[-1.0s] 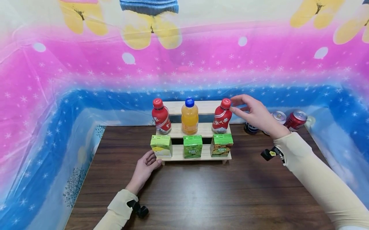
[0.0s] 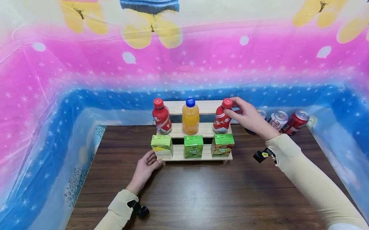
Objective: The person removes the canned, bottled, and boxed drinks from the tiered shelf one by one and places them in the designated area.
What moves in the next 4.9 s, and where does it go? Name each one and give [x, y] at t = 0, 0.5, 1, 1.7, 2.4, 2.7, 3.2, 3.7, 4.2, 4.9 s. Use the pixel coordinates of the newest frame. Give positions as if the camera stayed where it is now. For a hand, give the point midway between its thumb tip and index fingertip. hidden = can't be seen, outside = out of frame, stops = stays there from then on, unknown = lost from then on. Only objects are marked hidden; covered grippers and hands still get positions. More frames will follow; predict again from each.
red tea bottle: [223, 117] [224, 117] [235, 117] [263, 122] [288, 126] [294, 129] [302, 133] stops
right hand: [219, 108] [221, 107] [232, 105] [260, 111] [287, 115] [294, 119] [301, 124] [302, 125] [307, 125] [308, 125]

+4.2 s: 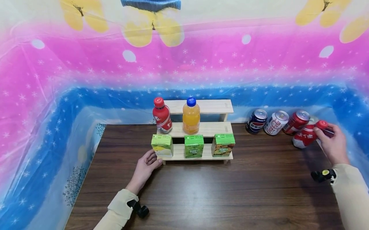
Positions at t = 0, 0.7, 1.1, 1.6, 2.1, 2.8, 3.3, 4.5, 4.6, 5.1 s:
right hand: [308, 125] [309, 125] [317, 122] [303, 114] [286, 110] [253, 106] [233, 105] [193, 105] [190, 104] [185, 103]

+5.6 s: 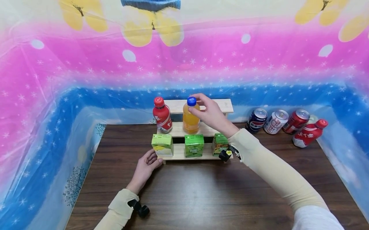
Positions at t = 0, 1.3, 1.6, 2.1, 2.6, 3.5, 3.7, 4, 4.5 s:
orange juice bottle with blue cap: [191, 117] [215, 107] [225, 107] [245, 108] [265, 115] [288, 127] [289, 128] [290, 130] [289, 133]
right hand: [185, 104] [212, 93] [223, 93] [244, 94] [266, 101] [287, 114] [288, 115] [290, 117] [289, 121]

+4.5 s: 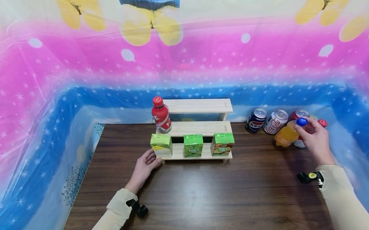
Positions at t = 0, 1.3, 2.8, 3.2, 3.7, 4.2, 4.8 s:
right hand: [289, 121] [288, 123] [266, 114] [241, 109] [214, 104] [198, 101] [180, 100]

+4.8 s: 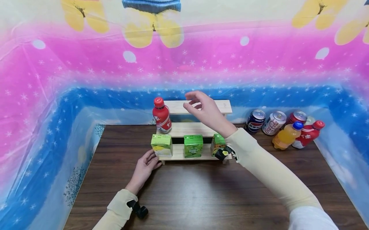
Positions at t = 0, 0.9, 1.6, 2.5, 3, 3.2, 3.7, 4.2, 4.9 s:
red tea bottle: [162, 116] [162, 116] [162, 117] [163, 117] [170, 114] [175, 112] [190, 107] [210, 104] [235, 107]
right hand: [180, 101] [161, 106] [155, 106] [157, 105] [164, 102] [170, 100] [186, 95] [207, 93] [233, 94]

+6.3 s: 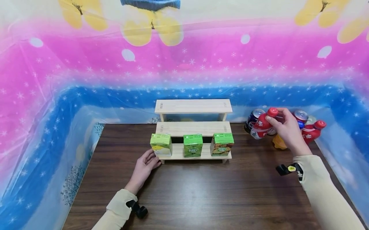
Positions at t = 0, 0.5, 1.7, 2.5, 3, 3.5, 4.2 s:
red tea bottle: [264, 125] [264, 132] stops
right hand: [262, 113] [263, 121] [264, 122] [265, 119] [245, 128] [226, 137] [218, 139]

